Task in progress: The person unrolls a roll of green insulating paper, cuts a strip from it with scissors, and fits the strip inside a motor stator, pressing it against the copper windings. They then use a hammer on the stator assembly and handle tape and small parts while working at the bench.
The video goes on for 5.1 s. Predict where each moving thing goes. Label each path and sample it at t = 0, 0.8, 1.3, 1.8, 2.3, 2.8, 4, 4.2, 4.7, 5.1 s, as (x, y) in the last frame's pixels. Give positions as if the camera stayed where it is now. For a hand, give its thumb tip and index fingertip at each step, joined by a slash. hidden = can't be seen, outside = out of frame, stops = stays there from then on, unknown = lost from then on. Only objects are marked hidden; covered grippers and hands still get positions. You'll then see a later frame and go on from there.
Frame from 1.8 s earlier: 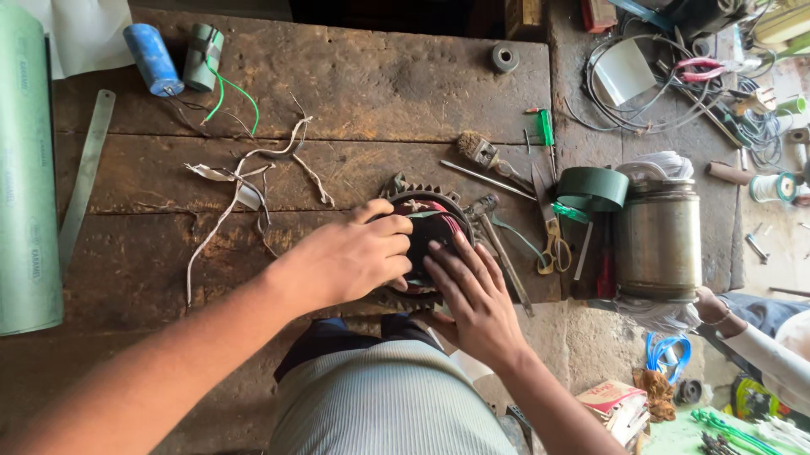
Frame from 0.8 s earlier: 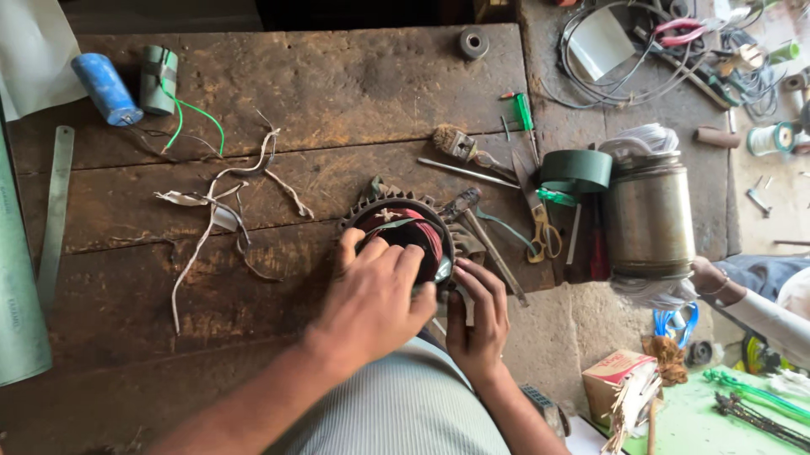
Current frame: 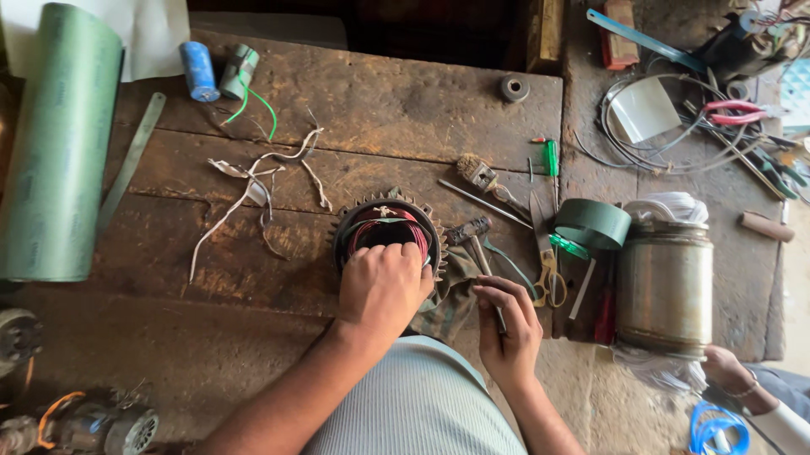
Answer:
motor stator with copper windings: (387, 243) (388, 250) (392, 251) (396, 252) (405, 254) (399, 257) (392, 258) stops
left hand: (430, 267)/(409, 268) (366, 299)/(353, 258) (355, 301)/(368, 282) (362, 303)/(373, 282) (366, 271)/(373, 274) (381, 303)/(371, 285) (382, 204)/(388, 196) (371, 202)/(376, 192) (361, 242)/(358, 233) (376, 231)/(373, 234)
right hand: (488, 299)/(480, 288) (438, 314)/(440, 281) (374, 319)/(379, 278) (382, 322)/(387, 285) (376, 318)/(396, 289) (397, 320)/(437, 283) (410, 264)/(395, 201) (407, 256)/(395, 196) (410, 258)/(376, 220) (411, 259)/(386, 217)

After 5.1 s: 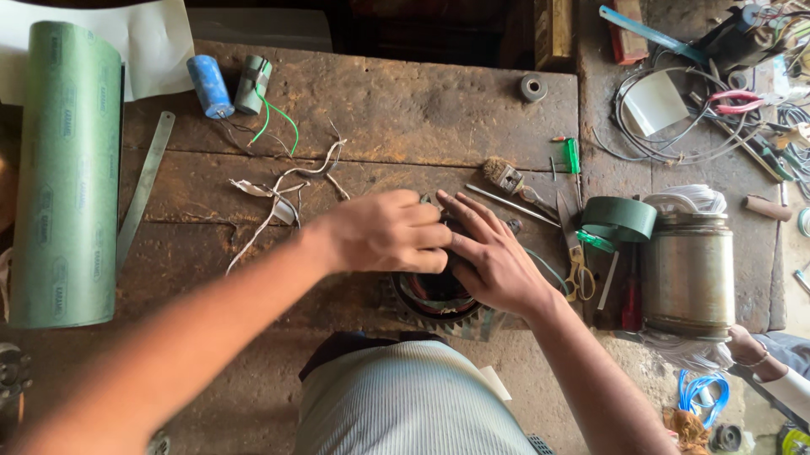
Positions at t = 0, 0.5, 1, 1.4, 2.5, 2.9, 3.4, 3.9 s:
left hand: (422, 244)/(420, 248) (401, 261)/(406, 256) (400, 266)/(395, 256) (404, 271)/(393, 265) (479, 244)/(479, 222) (483, 237)/(488, 227) (475, 255)/(480, 253) (475, 258)/(471, 257)
right hand: (457, 269)/(431, 229) (458, 272)/(438, 241) (458, 277)/(431, 238) (460, 276)/(422, 232) (468, 283)/(487, 253) (466, 280)/(490, 251) (469, 281)/(480, 264) (488, 307)/(509, 274)

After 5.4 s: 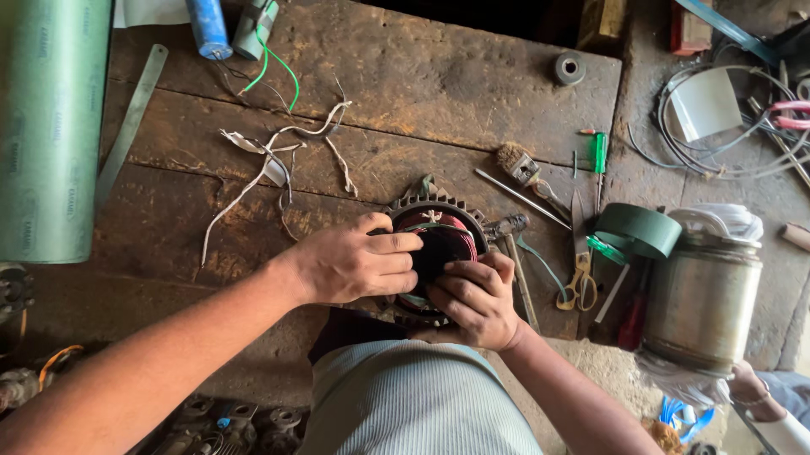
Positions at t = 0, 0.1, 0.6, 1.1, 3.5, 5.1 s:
left hand: (400, 282)/(408, 279) (400, 283)/(406, 278) (397, 294)/(398, 284) (414, 305)/(420, 288) outside (237, 203)/(233, 159)
right hand: (414, 337)/(431, 291) (413, 330)/(432, 289) (417, 326)/(432, 293) (424, 321)/(436, 289) unknown

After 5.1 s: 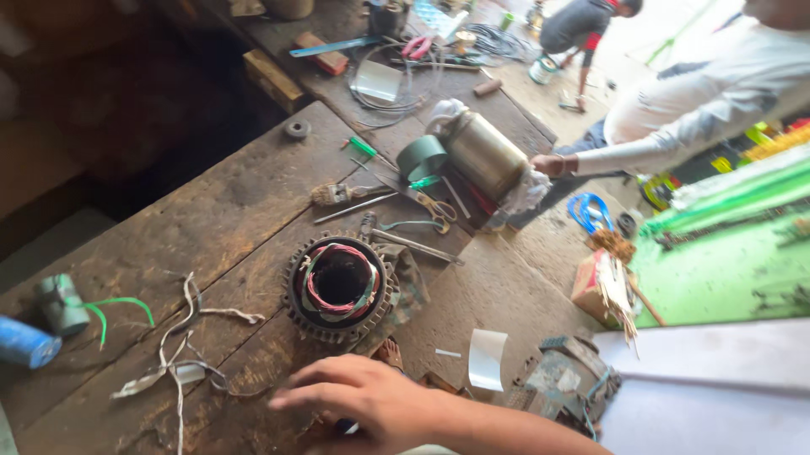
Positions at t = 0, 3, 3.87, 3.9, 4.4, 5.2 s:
white cotton tape roll: hidden hidden (248, 364) (246, 358) (236, 343) (235, 344)
brass-handled scissors: (424, 202) (424, 202) (424, 202) (424, 202) (418, 211) (244, 410)
left hand: (158, 406)/(124, 387) outside (244, 372)/(245, 387) (241, 365)/(243, 380) (211, 365)/(209, 365) (225, 380)/(212, 363)
right hand: (318, 448)/(282, 402) (411, 383)/(375, 375) (424, 226)/(422, 212) (423, 226)/(422, 211) (416, 207)/(419, 218) (308, 364)/(308, 426)

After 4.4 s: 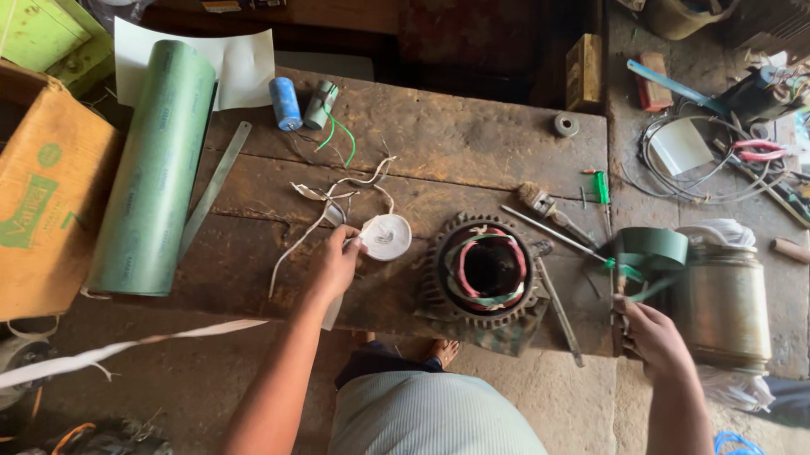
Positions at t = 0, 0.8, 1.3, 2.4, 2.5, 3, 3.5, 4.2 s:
brass-handled scissors: (620, 297) (383, 295) (398, 305) (420, 240) stops
cardboard box of scraps: (44, 196) (44, 196) (44, 196) outside outside (25, 206) (37, 201) outside
strip of white cotton tape: hidden (325, 311) (315, 318) outside outside outside outside outside
left hand: (364, 235)/(362, 233) (362, 253)/(367, 234) (358, 272)/(376, 263) (37, 322)/(16, 286) (14, 315)/outside (32, 339)/(6, 296) (37, 337)/(18, 294) outside
right hand: (616, 290)/(604, 300) (424, 309)/(377, 345) (442, 315)/(406, 343) (222, 290)/(211, 268) (176, 293)/(163, 274) (44, 255)/(23, 240) (84, 236)/(93, 240) (83, 195)/(76, 183)

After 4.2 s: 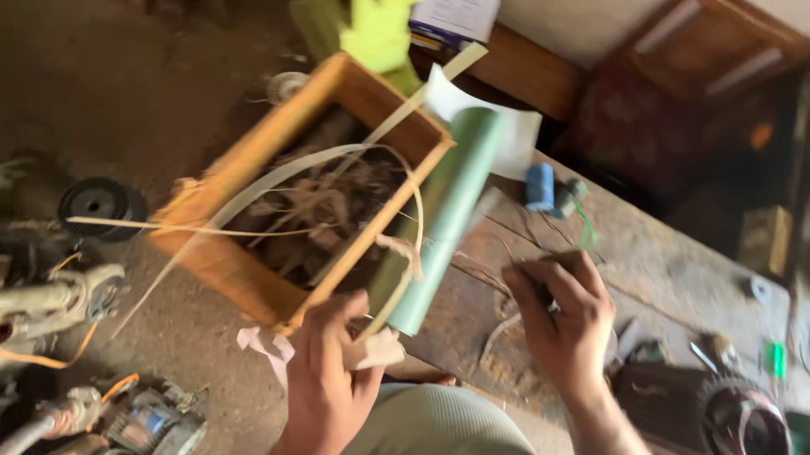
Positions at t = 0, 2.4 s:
left hand: (383, 336)/(357, 294) (463, 360)/(458, 337)
right hand: (515, 277)/(520, 268) outside

